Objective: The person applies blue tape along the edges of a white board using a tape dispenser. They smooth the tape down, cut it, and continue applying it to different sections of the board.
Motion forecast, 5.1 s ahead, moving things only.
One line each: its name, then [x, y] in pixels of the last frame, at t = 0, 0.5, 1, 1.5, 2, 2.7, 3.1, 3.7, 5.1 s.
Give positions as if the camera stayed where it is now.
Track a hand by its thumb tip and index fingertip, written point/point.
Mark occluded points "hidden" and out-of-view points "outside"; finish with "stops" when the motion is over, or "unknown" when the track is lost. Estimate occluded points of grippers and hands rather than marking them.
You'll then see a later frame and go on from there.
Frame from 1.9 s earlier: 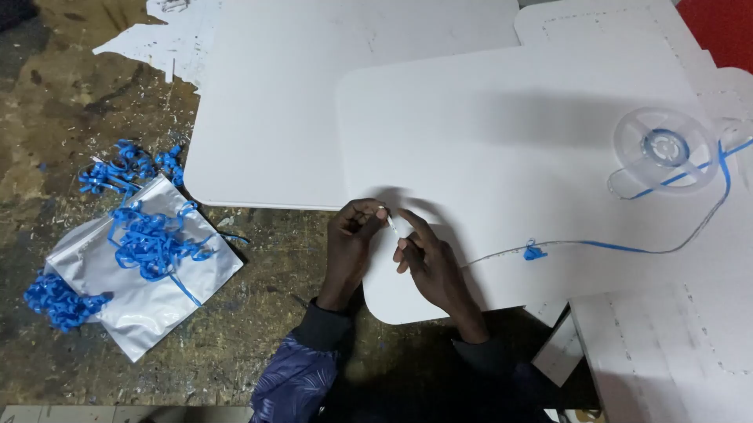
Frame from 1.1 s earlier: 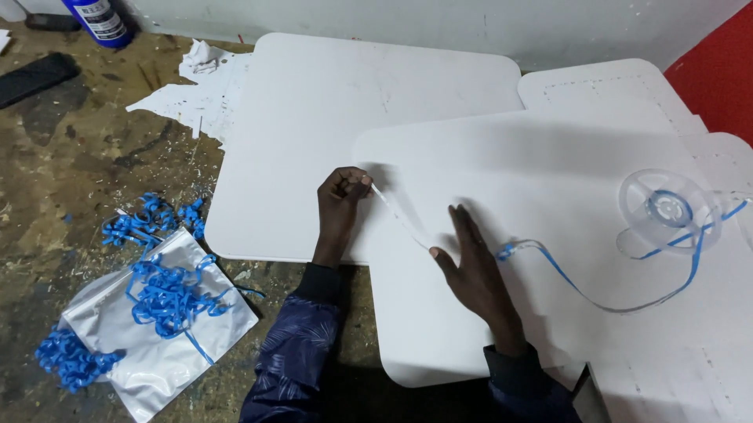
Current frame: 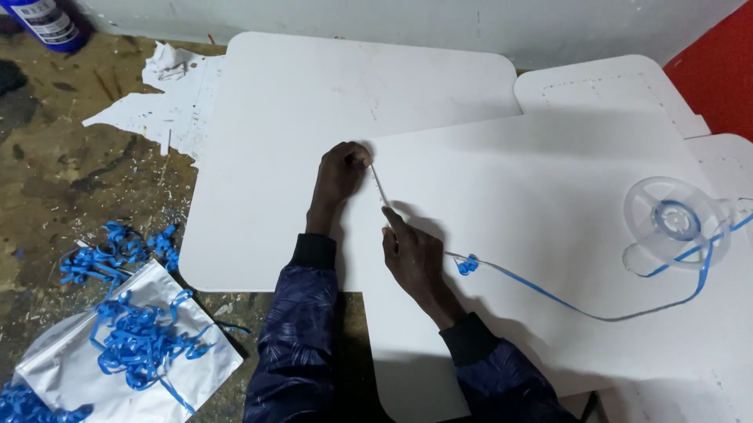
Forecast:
left hand: [366, 160]/[369, 159] [365, 157]/[366, 158] [367, 159]/[371, 161] [368, 158]/[373, 160] [373, 159]/[374, 162] [355, 159]/[352, 161] [373, 160]/[370, 163] [369, 162]/[369, 165] [369, 160]/[370, 157]

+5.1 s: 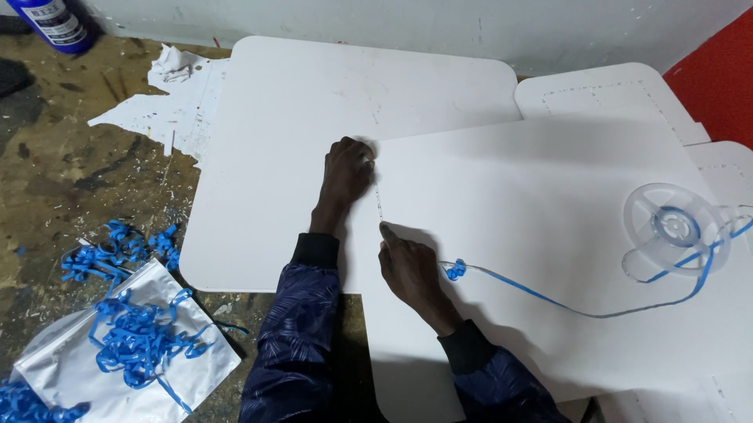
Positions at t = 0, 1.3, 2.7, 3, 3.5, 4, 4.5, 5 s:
left hand: [371, 165]/[372, 162] [377, 181]/[368, 160] [375, 170]/[373, 162] [377, 168]/[375, 160] [378, 167]/[375, 161] [377, 166]/[375, 160] [367, 169]/[373, 163] [385, 179]/[385, 169]
right hand: [384, 246]/[381, 229] [386, 247]/[381, 227] [385, 250]/[382, 230] [386, 249]/[382, 229] [389, 246]/[382, 224] [388, 235]/[375, 215] stops

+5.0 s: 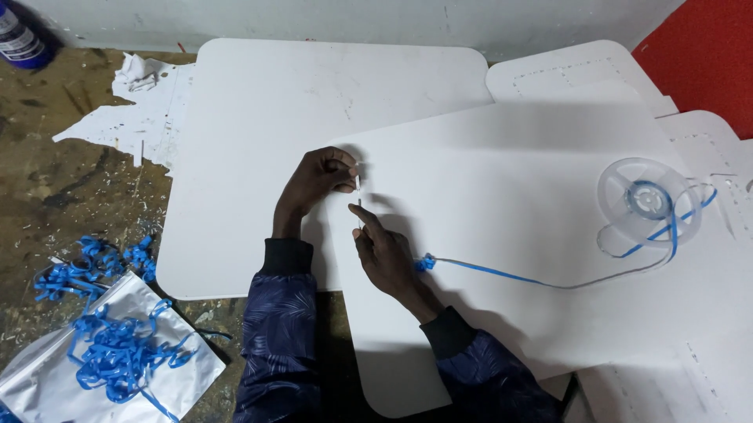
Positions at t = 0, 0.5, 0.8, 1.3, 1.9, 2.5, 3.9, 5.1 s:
left hand: [357, 174]/[357, 165] [339, 164]/[332, 148] [337, 188]/[329, 172] [346, 199]/[341, 181] [352, 204]/[355, 193] [353, 198]/[357, 197] [354, 200]/[357, 202] [359, 217]/[359, 204]
right hand: [359, 232]/[347, 208] [356, 243]/[349, 213] [358, 261]/[347, 234] [363, 278]/[357, 257] [361, 281]/[357, 263] [365, 287]/[361, 263] [372, 290]/[368, 264] [373, 292]/[366, 271]

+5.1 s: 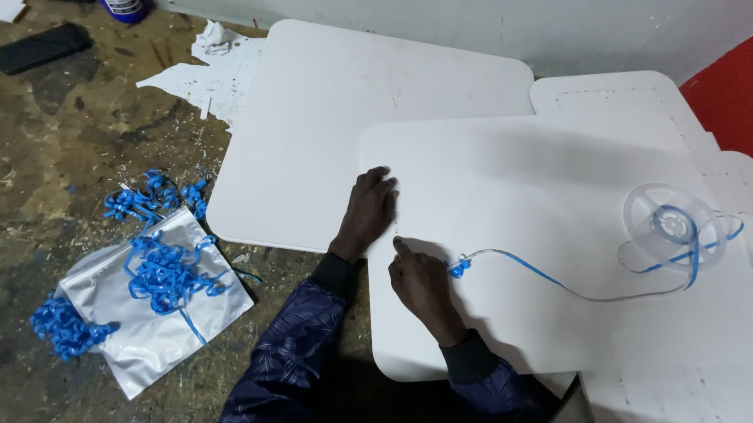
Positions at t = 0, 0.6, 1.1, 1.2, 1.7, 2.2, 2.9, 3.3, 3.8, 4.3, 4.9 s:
white LED strip with blue backing: [485, 250] [488, 274] [488, 282] [487, 290] [490, 313] [490, 321] [488, 326] [489, 329] [494, 328] [487, 334] [486, 336]
left hand: [396, 192]/[397, 182] [397, 200]/[395, 181] [395, 204]/[396, 180] [394, 206]/[396, 182] [405, 210]/[394, 183] [404, 211]/[394, 185] [403, 251]/[399, 220] [401, 222]/[401, 195] stops
right hand: [399, 261]/[395, 242] [400, 275]/[401, 254] [406, 288]/[404, 260] [406, 291]/[405, 263] [402, 295]/[402, 275] [404, 306]/[401, 284] [404, 306]/[401, 282] [400, 309]/[400, 289] [400, 299]/[401, 271] [401, 310]/[402, 280] [400, 311]/[401, 281]

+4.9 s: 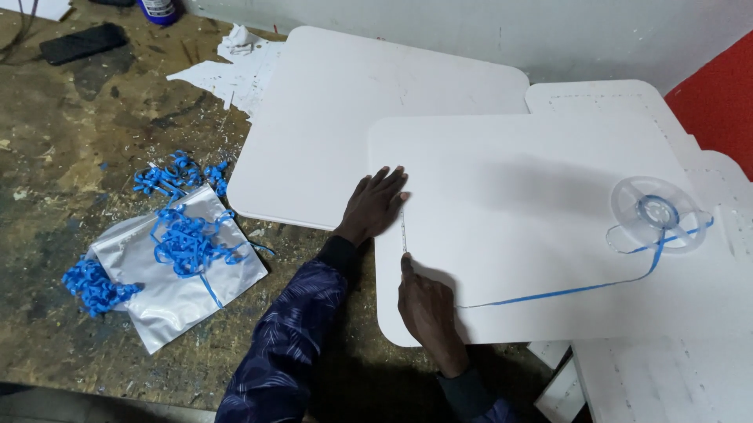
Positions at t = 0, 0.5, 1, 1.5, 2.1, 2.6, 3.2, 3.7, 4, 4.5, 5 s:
left hand: [406, 194]/[406, 174] [411, 195]/[407, 175] [411, 195]/[406, 175] [409, 194]/[406, 175] [409, 196]/[406, 176] [404, 252]/[405, 226] [404, 253]/[405, 228] [395, 182]/[395, 170] [395, 175]/[400, 159] [391, 174]/[394, 170] [391, 167]/[396, 167]
right hand: [405, 280]/[406, 253] [407, 284]/[405, 261] [407, 286]/[405, 261] [407, 286]/[406, 260] [405, 287]/[405, 262] [399, 287]/[401, 265] [400, 283]/[401, 279] [405, 257]/[409, 267] [402, 242]/[406, 249] [404, 242]/[408, 250] [394, 282]/[411, 254]

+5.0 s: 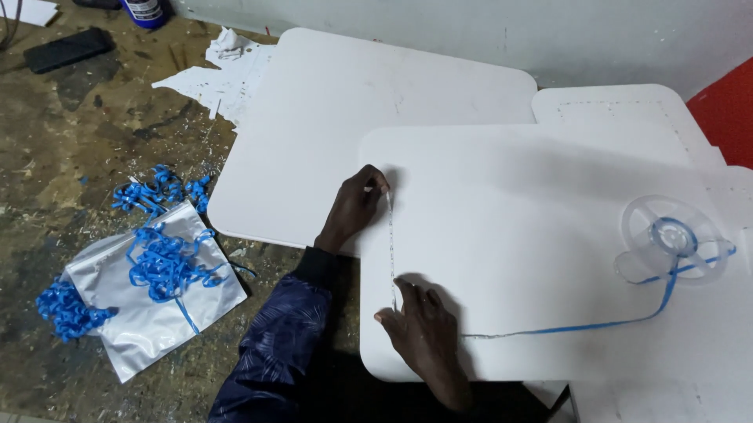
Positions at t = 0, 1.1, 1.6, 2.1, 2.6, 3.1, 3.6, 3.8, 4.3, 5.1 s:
left hand: [378, 188]/[382, 189] [389, 183]/[392, 188] [381, 185]/[389, 189] [384, 184]/[391, 187] [380, 186]/[388, 188] [372, 191]/[386, 188] [377, 188]/[388, 191] [382, 186]/[385, 171] [396, 201]/[394, 184] [395, 215]/[391, 192]
right hand: [378, 313]/[397, 283] [388, 313]/[392, 290] [390, 310]/[393, 290] [391, 309]/[394, 289] [393, 309]/[393, 289] [394, 309]/[392, 289] [393, 312]/[391, 291] [393, 312]/[391, 290] [393, 312]/[389, 293] [390, 319]/[388, 300]

